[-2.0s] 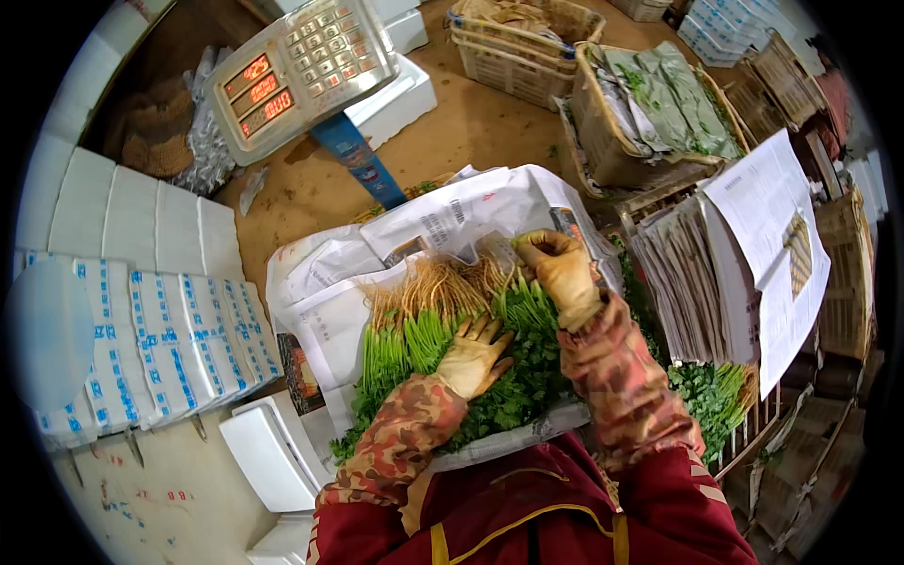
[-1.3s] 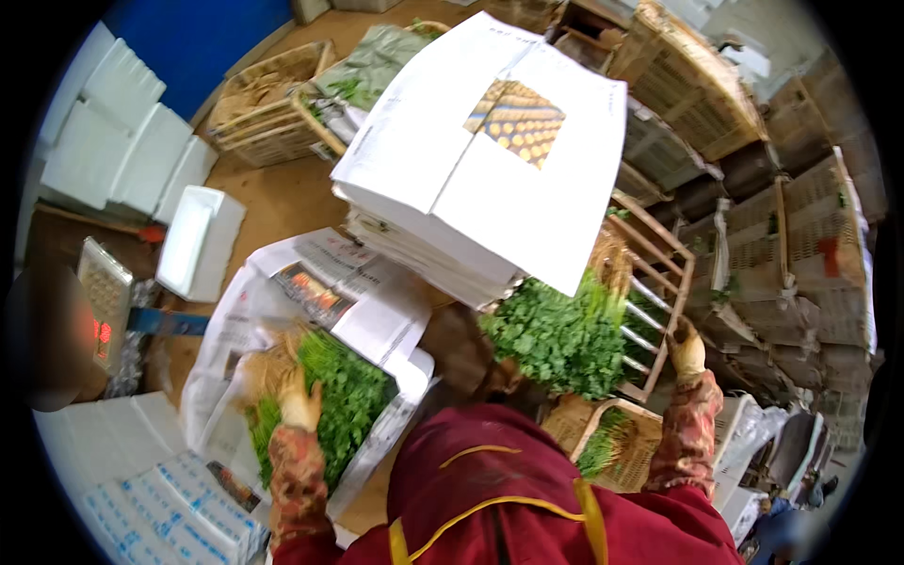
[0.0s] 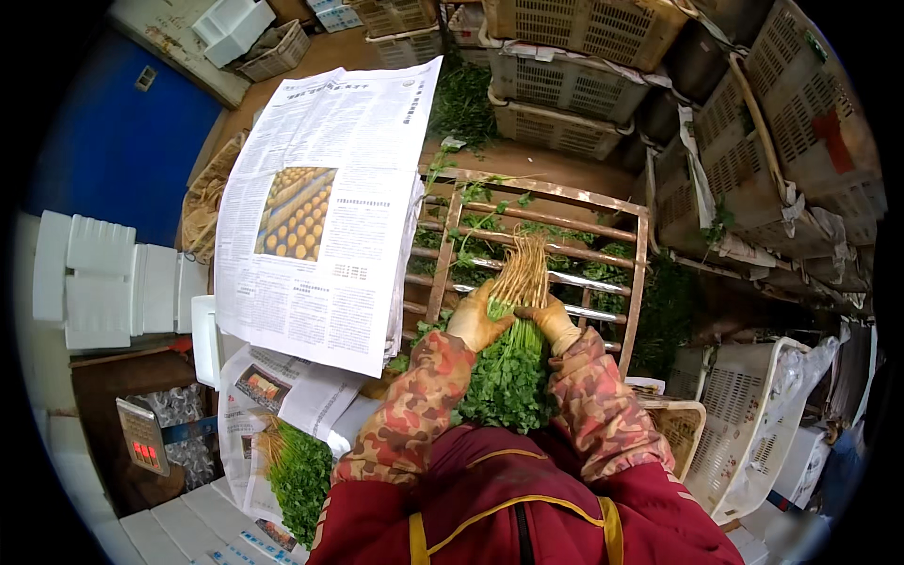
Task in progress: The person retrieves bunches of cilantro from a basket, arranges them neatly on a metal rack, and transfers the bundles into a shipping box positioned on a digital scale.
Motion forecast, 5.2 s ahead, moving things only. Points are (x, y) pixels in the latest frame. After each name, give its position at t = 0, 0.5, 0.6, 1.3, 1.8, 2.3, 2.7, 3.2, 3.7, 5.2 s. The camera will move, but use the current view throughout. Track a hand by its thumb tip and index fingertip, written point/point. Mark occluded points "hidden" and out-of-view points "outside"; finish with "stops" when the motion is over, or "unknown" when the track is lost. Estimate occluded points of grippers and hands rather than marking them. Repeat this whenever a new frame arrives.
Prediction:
bunch of cilantro with roots: (514, 333) (511, 336) (510, 335) (534, 337) (528, 345) (528, 348) (525, 352) (531, 349) (544, 363) (526, 301)
left hand: (513, 317)/(485, 278) (503, 354)/(465, 316) (509, 353)/(477, 323) (533, 354)/(522, 335) (520, 363)/(484, 331) (521, 363)/(488, 335) (519, 363)/(486, 335) (531, 327)/(495, 298) (549, 354)/(525, 316) (521, 375)/(537, 343)
right hand: (515, 310)/(523, 290) (525, 359)/(554, 341) (511, 357)/(545, 340) (546, 346)/(561, 336) (549, 317)/(565, 301) (554, 304)/(547, 287) (542, 309)/(546, 294) (578, 300)/(593, 307) (554, 305)/(552, 296) (511, 405)/(515, 365)

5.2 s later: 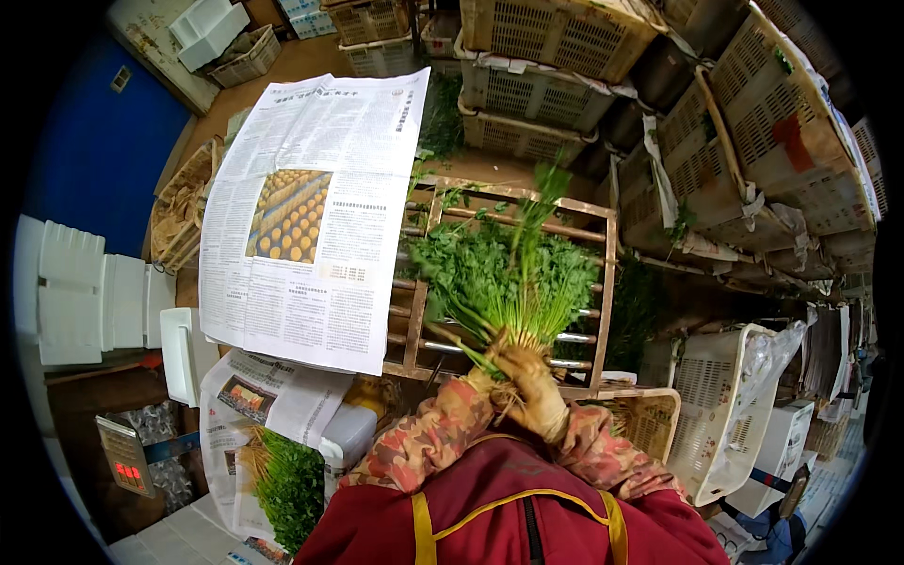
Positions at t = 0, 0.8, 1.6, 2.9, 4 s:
left hand: (508, 365)/(521, 334) (511, 372)/(525, 363) (517, 360)/(533, 358) (527, 355)/(541, 358) (523, 351)/(538, 350)
right hand: (501, 393)/(502, 355) (595, 216)/(599, 222) (552, 349)/(557, 346) (516, 426)/(519, 422) (596, 440)/(591, 432)

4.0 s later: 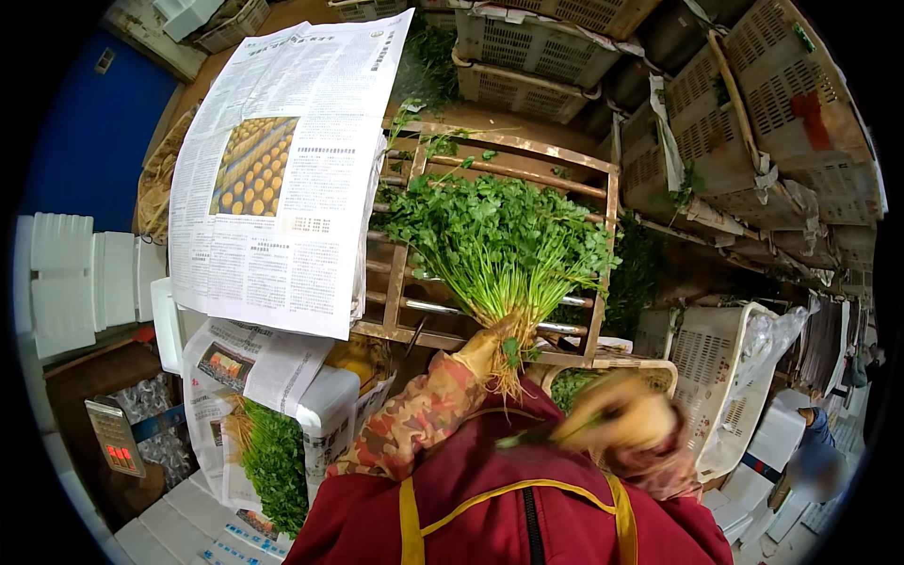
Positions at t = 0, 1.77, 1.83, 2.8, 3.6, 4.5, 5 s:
left hand: (514, 314)/(530, 313) (517, 332)/(512, 337) (517, 331)/(513, 335) (514, 326)/(523, 331) (519, 333)/(520, 337) (522, 330)/(531, 331) (521, 326)/(528, 332)
right hand: (589, 427)/(584, 416) (516, 306)/(533, 302) (514, 304)/(528, 301) (573, 233)/(574, 207) (497, 308)/(512, 303) (546, 307)/(547, 315) (553, 300)/(554, 311)

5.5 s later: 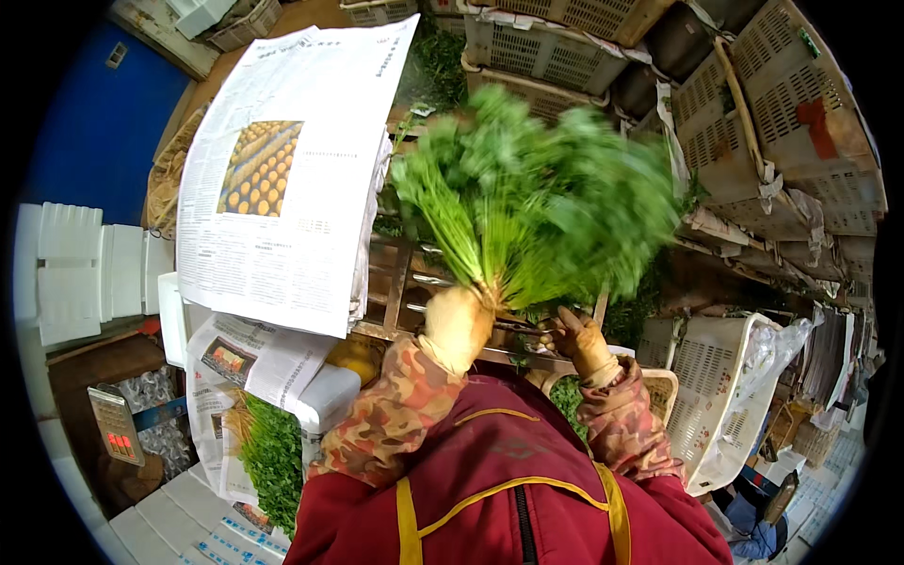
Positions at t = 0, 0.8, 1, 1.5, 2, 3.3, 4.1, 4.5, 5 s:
bunch of cilantro with roots: (520, 226) (509, 269) (502, 271) (506, 272) (505, 273) (504, 271) (510, 280) (503, 280) (511, 274)
left hand: (489, 299)/(488, 289) (440, 289)/(461, 253) (442, 292)/(466, 255) (449, 293)/(460, 255) (456, 298)/(463, 259) (461, 307)/(475, 269) stops
right hand: (560, 310)/(550, 311) (610, 274)/(608, 263) (516, 245)/(523, 231) (553, 262)/(547, 254) (561, 298)/(560, 290) (504, 286)/(494, 278) (571, 239)/(574, 228) (558, 283)/(555, 276) (492, 381)/(491, 374)

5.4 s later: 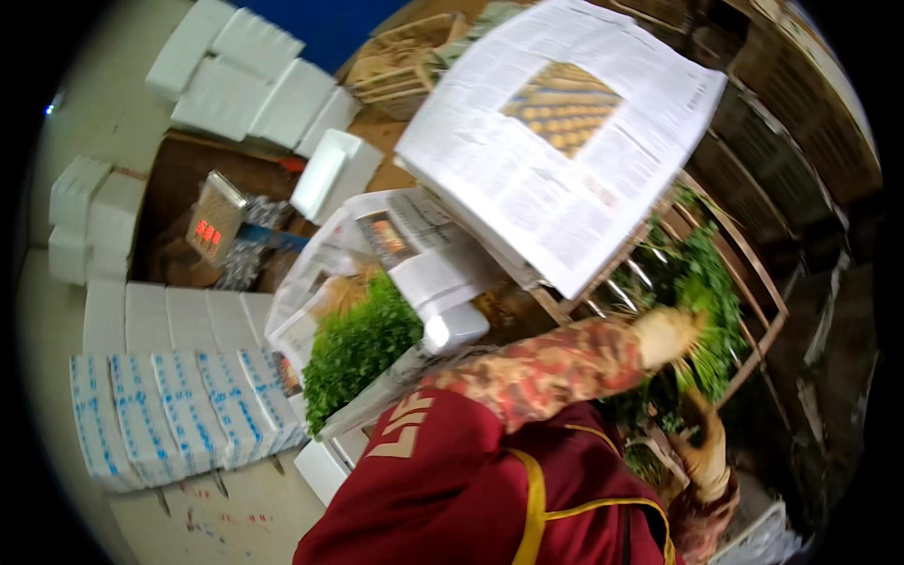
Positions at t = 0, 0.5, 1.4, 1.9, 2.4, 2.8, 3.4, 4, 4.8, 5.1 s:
bunch of cilantro with roots: (699, 314) (689, 430) (659, 364) (693, 372) (658, 390) (409, 365) (349, 359) (340, 366) (327, 367) (313, 362)
left hand: (674, 334)/(695, 310) (709, 392)/(731, 387) (643, 352)/(614, 302) (679, 375)/(670, 334) (663, 389)/(652, 362) (411, 386)/(402, 327) (348, 365)/(344, 361) (340, 378)/(334, 378) (341, 364)/(332, 351) (324, 346)/(315, 330)
right hand: (683, 426)/(694, 394) (761, 357)/(746, 314) (686, 385)/(686, 379) (678, 386)/(700, 373) (669, 407)/(659, 396) (478, 420)/(481, 378) (335, 367)/(354, 360) (328, 385)/(344, 360) (359, 400)/(346, 396) (409, 327)/(406, 293)

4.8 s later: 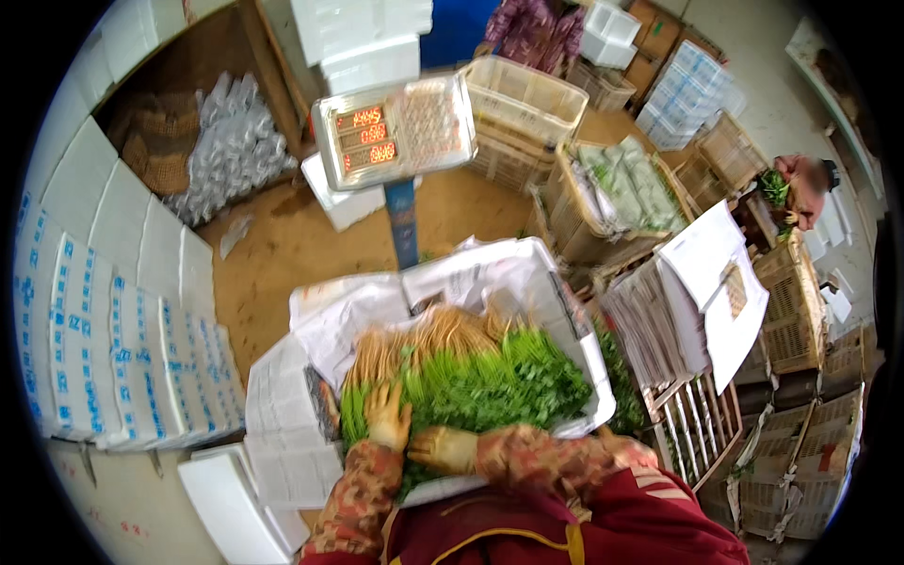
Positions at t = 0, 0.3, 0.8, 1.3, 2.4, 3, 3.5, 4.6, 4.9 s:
left hand: (407, 404)/(398, 382) (429, 380)/(423, 355) (514, 365)/(512, 340) (517, 372)/(529, 359) (489, 381)/(498, 374) (514, 378)/(523, 361) (520, 368)/(521, 351) (536, 373)/(537, 354) (524, 380)/(524, 364)
right hand: (431, 457)/(412, 447) (551, 391)/(567, 358) (532, 390)/(531, 378) (530, 395)/(534, 384) (512, 371)/(527, 368) (526, 360)/(535, 350) (539, 341)/(542, 342) (714, 380)/(706, 362) (533, 353)/(532, 351)

